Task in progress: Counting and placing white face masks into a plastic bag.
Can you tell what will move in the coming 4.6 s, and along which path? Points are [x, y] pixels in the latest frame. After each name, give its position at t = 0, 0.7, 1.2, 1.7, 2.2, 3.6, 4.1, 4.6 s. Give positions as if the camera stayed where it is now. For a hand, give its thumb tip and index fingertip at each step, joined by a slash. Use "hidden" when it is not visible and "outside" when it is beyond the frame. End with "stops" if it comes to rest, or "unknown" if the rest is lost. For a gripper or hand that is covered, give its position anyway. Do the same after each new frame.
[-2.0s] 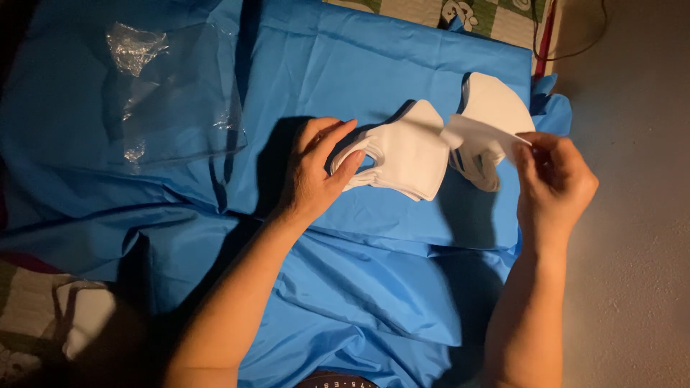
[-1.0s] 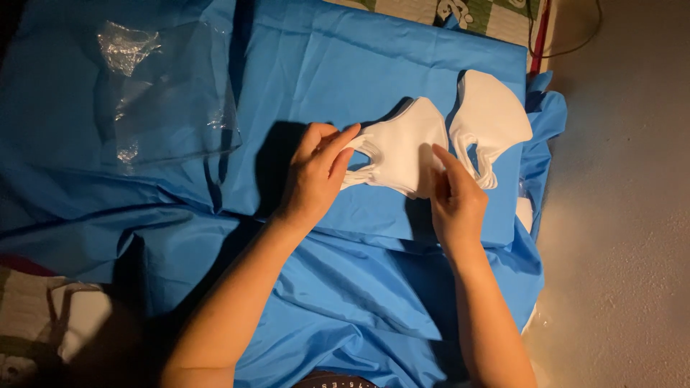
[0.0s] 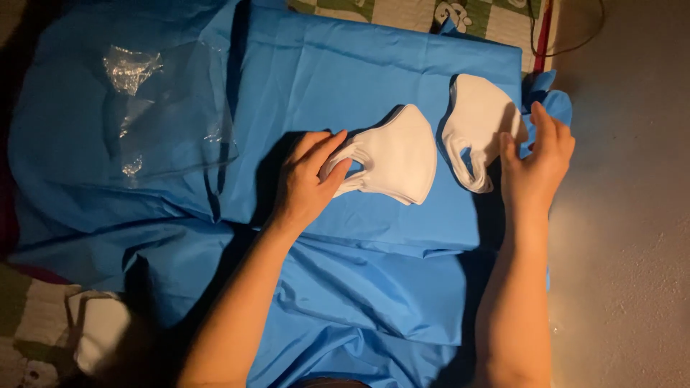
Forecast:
white face mask: [482, 117] [482, 115] [453, 159] [425, 151] [405, 151] [397, 154] stops
white face mask: hidden hidden [490, 116] [490, 116] [490, 116] [490, 116] [483, 114] [486, 141]
left hand: [346, 159]/[344, 133] [338, 156]/[339, 132] [341, 170]/[334, 121] [376, 170]/[348, 107] [342, 149]/[347, 125] [335, 154]/[334, 132] stops
right hand: [508, 138]/[535, 105] [500, 142]/[521, 102] [472, 172]/[480, 164] [435, 183]/[462, 140] [424, 177]/[443, 143] [493, 138]/[533, 105] [504, 133]/[516, 122] [509, 165]/[524, 165]

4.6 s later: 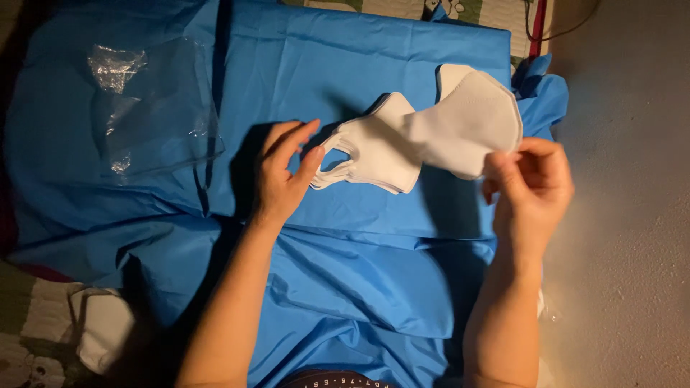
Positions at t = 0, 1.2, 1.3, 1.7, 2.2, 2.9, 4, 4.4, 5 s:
white face mask: [466, 127] [381, 143] [381, 143] [382, 145] [379, 139] [379, 139] [379, 139] hidden hidden
white face mask: [455, 78] [455, 78] [455, 78] [455, 78] [455, 78] [470, 104] [445, 137] [397, 137] [383, 143]
left hand: [317, 148]/[317, 124] [334, 148]/[333, 123] [339, 157]/[334, 126] [322, 153]/[332, 127] [330, 153]/[326, 124] [322, 146]/[323, 125] [340, 166]/[325, 107] [333, 136]/[332, 107] [336, 156]/[332, 124]
right hand: [498, 152]/[514, 152] [409, 174]/[414, 147] [408, 174]/[411, 148] [408, 177]/[410, 149] [478, 143]/[488, 122] [494, 127]/[524, 81] [472, 160]/[486, 147] [428, 162]/[448, 129] [411, 168]/[408, 152]

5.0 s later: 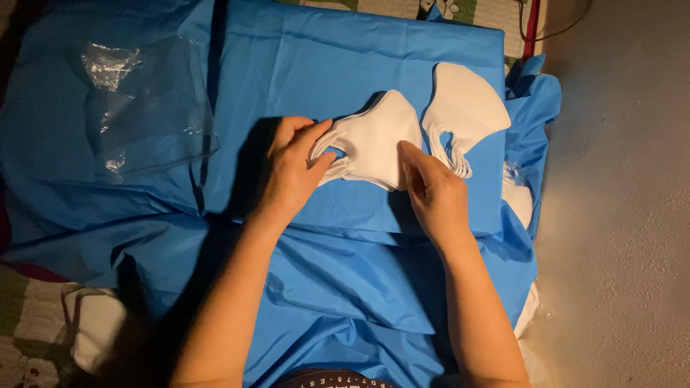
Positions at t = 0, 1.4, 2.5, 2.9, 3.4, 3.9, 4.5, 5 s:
white face mask: [468, 105] [468, 105] [465, 103] [458, 108] [396, 129] [380, 138] stops
left hand: [331, 154]/[327, 122] [317, 142]/[312, 120] [318, 142]/[313, 121] [314, 144]/[313, 121] [342, 149]/[331, 104] [327, 143]/[328, 115] [318, 148]/[325, 123] [319, 145]/[315, 120]
right hand: [406, 165]/[403, 149] [487, 122]/[518, 85] [486, 128]/[502, 96] [498, 127]/[500, 132] [426, 156]/[447, 121] [415, 167]/[413, 138] [410, 172]/[401, 148] [497, 127]/[519, 95]

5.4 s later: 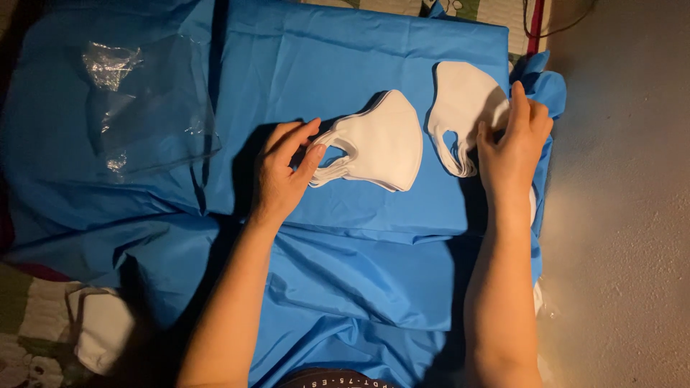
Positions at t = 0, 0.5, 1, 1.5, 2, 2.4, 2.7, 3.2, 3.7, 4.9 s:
white face mask: [467, 103] [465, 104] [453, 136] [391, 137] [382, 142] [378, 142] [382, 142] [382, 142] [382, 142] hidden
white face mask: hidden hidden [467, 105] [467, 105] [467, 105] [467, 105] [467, 105] [462, 103] [469, 103] [383, 142]
left hand: [321, 146]/[316, 120] [321, 146]/[316, 120] [329, 166]/[317, 111] [320, 132]/[321, 104] [332, 153]/[326, 120] [316, 154]/[322, 131] [323, 150]/[315, 120] [319, 146]/[313, 121] [320, 148]/[313, 122] [328, 145]/[329, 120]
right hand: [487, 127]/[521, 86] [487, 125]/[501, 100] [481, 160]/[489, 157] [423, 161]/[443, 130] [408, 168]/[409, 145] [405, 168]/[398, 150] [483, 135]/[488, 114] [478, 124]/[508, 88] [508, 112]/[509, 109] [411, 170]/[416, 139]

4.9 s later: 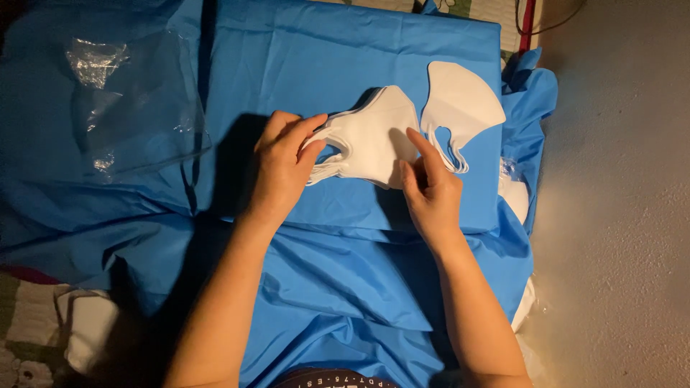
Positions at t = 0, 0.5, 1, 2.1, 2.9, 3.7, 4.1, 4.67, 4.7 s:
white face mask: [463, 103] [463, 103] [463, 103] [459, 102] [396, 127] [374, 138] stops
left hand: [322, 141]/[324, 115] [313, 147]/[322, 123] [318, 144]/[309, 115] [314, 142]/[307, 120] [324, 132]/[319, 100] [318, 147]/[324, 121] [317, 144]/[309, 112] stops
right hand: [406, 165]/[411, 134] [404, 169]/[398, 149] [484, 131]/[500, 104] [499, 114]/[499, 106] [434, 155]/[452, 126] [405, 169]/[394, 148] [488, 126]/[501, 99] [487, 121]/[495, 105] [489, 120]/[490, 111]

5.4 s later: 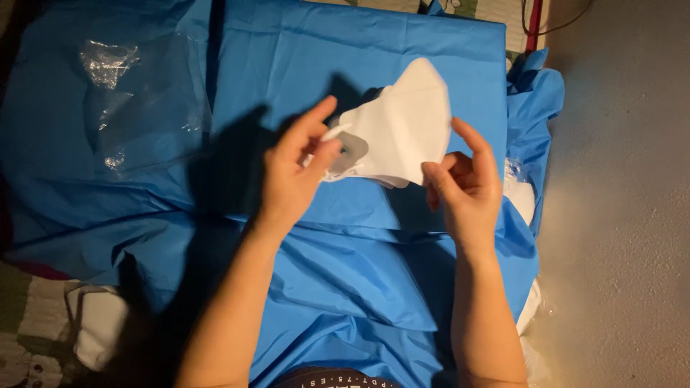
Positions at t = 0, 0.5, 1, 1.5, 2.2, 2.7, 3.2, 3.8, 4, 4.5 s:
white face mask: [403, 126] [380, 135] hidden hidden hidden hidden hidden hidden hidden hidden
stack of white face masks: [381, 144] [381, 144] [378, 141] [375, 146] [383, 171] [388, 165] [387, 165] [385, 170] [384, 171] [366, 171]
left hand: [334, 143]/[325, 101] [320, 136]/[319, 108] [372, 140]/[338, 103] [381, 147]/[352, 119] [377, 193]/[372, 148] [385, 193]/[372, 138] [385, 194]/[375, 137] [385, 187]/[375, 153] [387, 181]/[374, 155] [369, 192]/[349, 153]
right hand: [427, 163]/[456, 123] [406, 169]/[412, 139] [404, 164]/[431, 131] [403, 168]/[426, 134] [398, 185]/[428, 133] [393, 183]/[445, 135] [397, 188]/[436, 135] [393, 192]/[430, 135] [390, 192]/[430, 134] [415, 192]/[448, 128]

